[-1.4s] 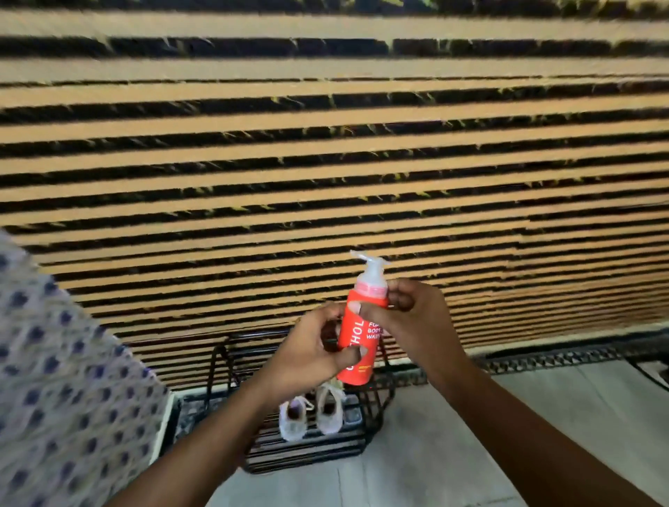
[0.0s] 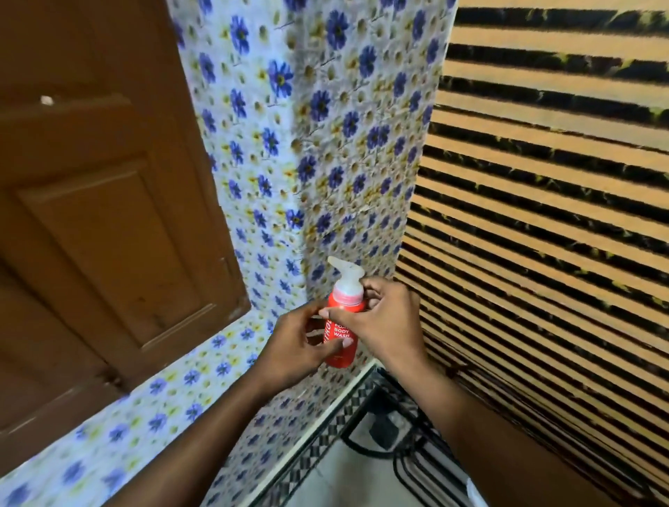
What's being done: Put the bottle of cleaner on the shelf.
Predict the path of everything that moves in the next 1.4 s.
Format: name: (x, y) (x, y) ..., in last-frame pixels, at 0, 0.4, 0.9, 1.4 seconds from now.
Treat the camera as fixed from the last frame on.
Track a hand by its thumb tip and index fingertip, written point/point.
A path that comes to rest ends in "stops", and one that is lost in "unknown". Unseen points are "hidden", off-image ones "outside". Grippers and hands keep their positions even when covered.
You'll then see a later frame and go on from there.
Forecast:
red pump bottle of cleaner: (344, 319) (260, 312) (247, 311) (254, 313)
left hand: (346, 336)/(340, 305) (254, 329)/(259, 308) (247, 326)/(246, 308) (251, 320)/(255, 322)
right hand: (323, 309)/(349, 292) (239, 309)/(262, 304) (235, 311)/(248, 308) (244, 313)/(255, 307)

